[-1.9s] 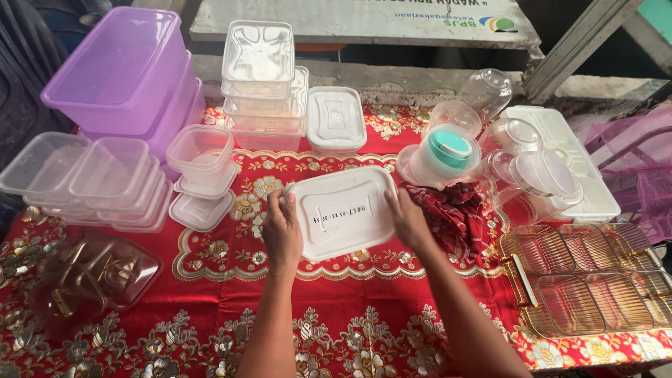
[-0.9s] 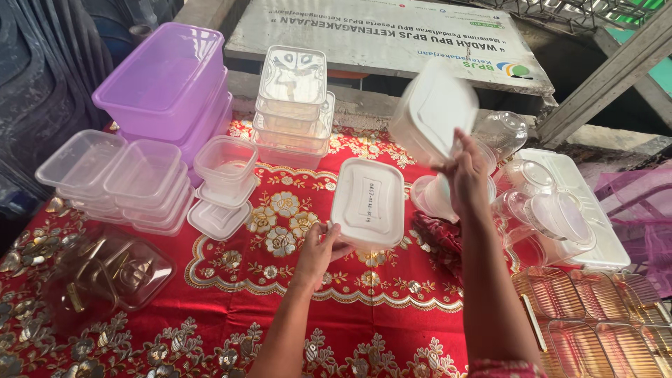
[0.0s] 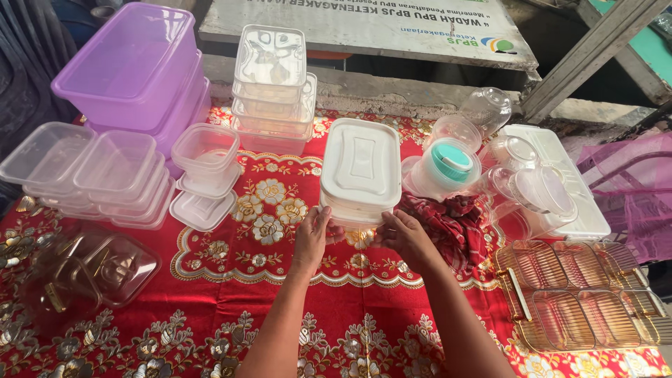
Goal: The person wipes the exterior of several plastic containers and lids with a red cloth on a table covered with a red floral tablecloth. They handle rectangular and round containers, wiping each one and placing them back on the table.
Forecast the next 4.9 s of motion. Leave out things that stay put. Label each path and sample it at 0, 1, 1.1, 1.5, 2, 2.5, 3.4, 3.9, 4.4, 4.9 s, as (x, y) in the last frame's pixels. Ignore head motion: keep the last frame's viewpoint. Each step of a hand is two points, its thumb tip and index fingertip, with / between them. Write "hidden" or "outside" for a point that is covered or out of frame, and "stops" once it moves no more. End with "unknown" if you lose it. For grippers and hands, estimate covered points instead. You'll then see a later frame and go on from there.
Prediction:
white rectangular lid with handwriting: hidden hidden hidden hidden (330, 188) (353, 180) (318, 198) (385, 151) (353, 166) (353, 166)
clear rectangular container: (357, 214) (357, 217) (355, 216) (356, 218) (349, 217) (351, 209) (325, 215) (312, 207) (275, 215) (275, 215)
plain white rectangular lid: (361, 162) (362, 161) (360, 161) (362, 158) (372, 157) (405, 271) (390, 261) (390, 261) (388, 264) (451, 221)
clear rectangular container: (359, 189) (359, 190) (358, 190) (359, 189) (371, 176) (404, 277) (392, 270) (392, 270) (389, 271) (394, 260)
left hand: (325, 207)/(333, 217) (324, 203)/(332, 216) (320, 202)/(327, 217) (317, 206)/(329, 218) (332, 207)/(318, 206) (322, 195)/(313, 191) (267, 174)/(258, 158) (287, 206)/(259, 185) (341, 236)/(339, 224) (342, 234)/(339, 247)
right hand: (388, 215)/(382, 221) (385, 216)/(377, 212) (386, 214)/(377, 212) (419, 194)/(400, 203) (418, 192)/(413, 182) (451, 246)/(439, 240) (379, 221)/(382, 200) (404, 166)/(414, 156) (354, 227)/(351, 216) (447, 157)/(439, 167)

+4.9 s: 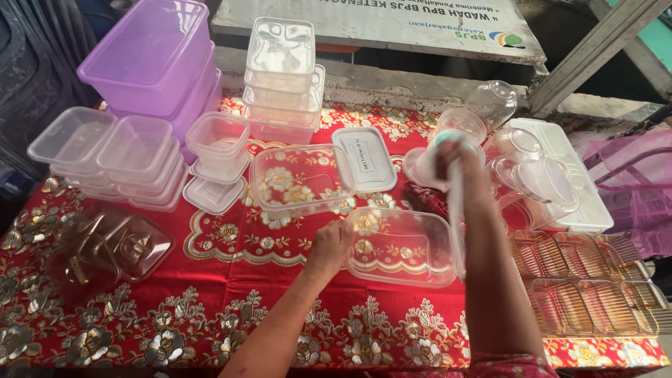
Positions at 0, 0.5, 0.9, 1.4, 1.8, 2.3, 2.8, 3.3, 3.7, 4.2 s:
white rectangular lid with handwriting: (363, 159) (363, 159) (363, 159) (363, 159) (363, 159) (363, 159) (363, 145) (408, 136) (400, 240) (394, 247)
clear rectangular container: (300, 178) (300, 178) (300, 178) (308, 186) (309, 184) (317, 179) stops
plain white rectangular lid: (457, 210) (342, 182) (307, 185) (311, 172) (310, 175) (315, 172) (322, 171) (316, 172) stops
clear rectangular container: (400, 246) (379, 260) (379, 260) (379, 260) (379, 260) (379, 260) (379, 260) (379, 260) (388, 263) (385, 266)
left hand: (350, 219)/(347, 233) (321, 190)/(309, 172) (262, 185)/(247, 167) (266, 156)/(259, 161) (266, 160)/(255, 161) (317, 164)/(310, 135) (324, 168)/(309, 141) (341, 232)/(330, 211) (340, 227)/(339, 220) (348, 234)/(339, 215)
right hand: (455, 146)/(447, 156) (394, 150)/(381, 144) (357, 163)/(362, 147) (356, 161)/(355, 145) (352, 159)/(353, 148) (351, 160)/(342, 134) (371, 151)/(379, 132) (437, 134)/(437, 128) (401, 217)/(393, 209) (390, 235)/(393, 211)

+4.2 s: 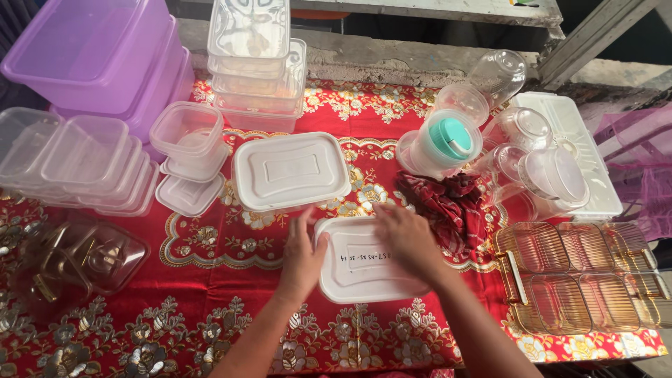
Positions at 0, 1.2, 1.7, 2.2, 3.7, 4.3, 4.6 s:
white rectangular lid with handwriting: (370, 259) (378, 261) (392, 236) (384, 217) (359, 113) (343, 64) (339, 62)
clear rectangular container: (292, 180) (292, 180) (292, 180) (292, 180) (348, 158) (335, 116) (333, 120)
plain white rectangular lid: (292, 170) (292, 170) (292, 170) (292, 170) (344, 153) (335, 113) (334, 113)
clear rectangular container: (370, 265) (365, 235) (385, 218) (375, 201) (353, 136) (338, 92) (335, 93)
left hand: (327, 234)/(317, 214) (343, 251)/(328, 237) (369, 248)/(339, 211) (335, 219)/(316, 186) (343, 154)/(299, 136) (336, 126)/(297, 107) (341, 120)/(328, 87)
right hand: (373, 234)/(376, 207) (392, 234)/(405, 221) (440, 208)/(435, 206) (432, 197)/(433, 171) (367, 174)/(386, 171) (330, 119)/(322, 125) (357, 120)/(381, 114)

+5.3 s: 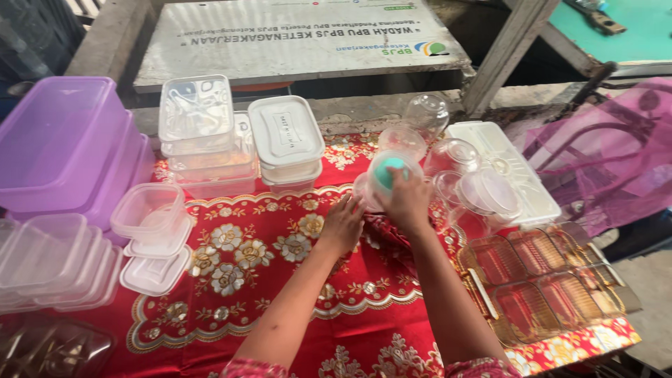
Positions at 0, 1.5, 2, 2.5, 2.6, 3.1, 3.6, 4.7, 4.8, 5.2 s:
teal round screw lid: (391, 171) (243, 252) (247, 246) (307, 255) (322, 255) (315, 258) (337, 252) (332, 249) (337, 244) (336, 244)
red patterned cloth: (391, 239) (388, 260) (371, 281) (396, 259) (381, 256) (321, 259) (367, 237) (348, 274) stops
stack of round clear plastic tubs: (384, 185) (245, 282) (239, 281) stops
pile of round clear lids: (368, 194) (259, 293) (253, 300) stops
left hand: (361, 222)/(363, 202) (257, 275)/(226, 235) (254, 271)/(235, 245) (314, 275)/(306, 241) (321, 256)/(323, 237) (300, 243)/(323, 235) (358, 267)/(328, 231) (351, 274)/(310, 224) (350, 272)/(306, 223) (346, 263)/(313, 219)
right hand: (377, 196)/(390, 165) (366, 250)/(385, 223) (348, 283)/(357, 243) (414, 229)/(387, 223) (397, 238)/(379, 228) (319, 255)/(314, 236) (373, 223)/(379, 208) (336, 254)/(335, 246) stops

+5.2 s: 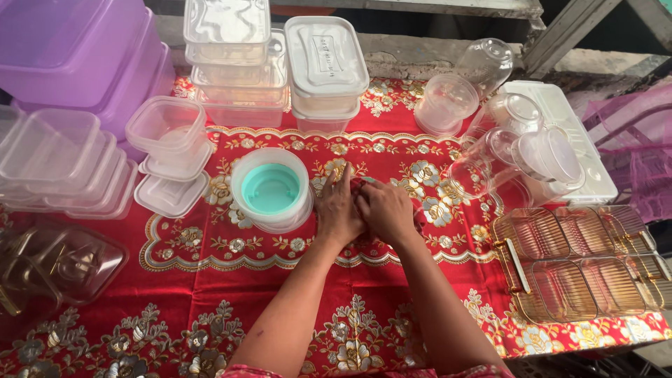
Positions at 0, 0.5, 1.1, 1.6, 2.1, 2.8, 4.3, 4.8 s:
teal round screw lid: (363, 189) (366, 193) (340, 201) (356, 207) (376, 214) (388, 194) (413, 193) (413, 193)
teal round screw lid: (270, 188) (270, 188) (270, 188) (270, 188) (270, 188) (267, 193) (352, 190) (350, 204)
red patterned cloth: (380, 213) (383, 220) (340, 178) (343, 182) (402, 222) (406, 178) (344, 206) (363, 215)
left hand: (372, 209)/(345, 158) (366, 206)/(346, 158) (331, 191)/(356, 189) (323, 190)/(353, 186) (351, 191)/(387, 200) (319, 210)/(284, 176) (319, 186)/(341, 180) (322, 184)/(334, 174)
right hand: (359, 198)/(363, 195) (360, 203)/(365, 209) (349, 196)/(350, 177) (347, 204)/(347, 185) (397, 203)/(386, 190) (392, 185)/(403, 172) (325, 225)/(321, 207) (347, 206)/(351, 190)

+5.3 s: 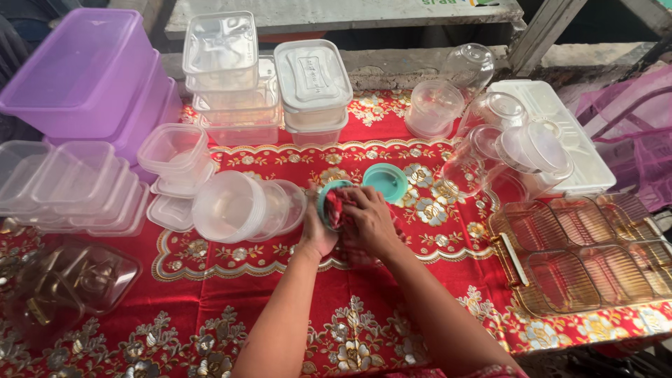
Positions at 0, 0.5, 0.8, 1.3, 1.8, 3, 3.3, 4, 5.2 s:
teal round screw lid: (334, 203) (332, 196) (330, 192) (377, 178) (425, 177) (401, 200) stops
red patterned cloth: (355, 226) (334, 217) (346, 237) (461, 212) (466, 208) (323, 224) (374, 201) (335, 217) (349, 201)
round clear plastic tub: (226, 207) (226, 207) (226, 207) (226, 207) (226, 207) (173, 217) (314, 211) hidden (320, 200)
left hand: (315, 186)/(342, 184) (309, 191)/(332, 188) (311, 185)/(330, 185) (351, 170)/(352, 159) (402, 182)/(388, 155) (192, 222)/(199, 224) (288, 200)/(308, 196) (301, 197)/(314, 183) (295, 196)/(308, 181)
right hand: (345, 222)/(339, 207) (339, 220)/(334, 198) (343, 226)/(336, 211) (450, 200)/(441, 195) (479, 191)/(452, 170) (331, 185)/(311, 197) (391, 172)/(389, 164) (316, 224)/(311, 212) (347, 191)/(347, 172)

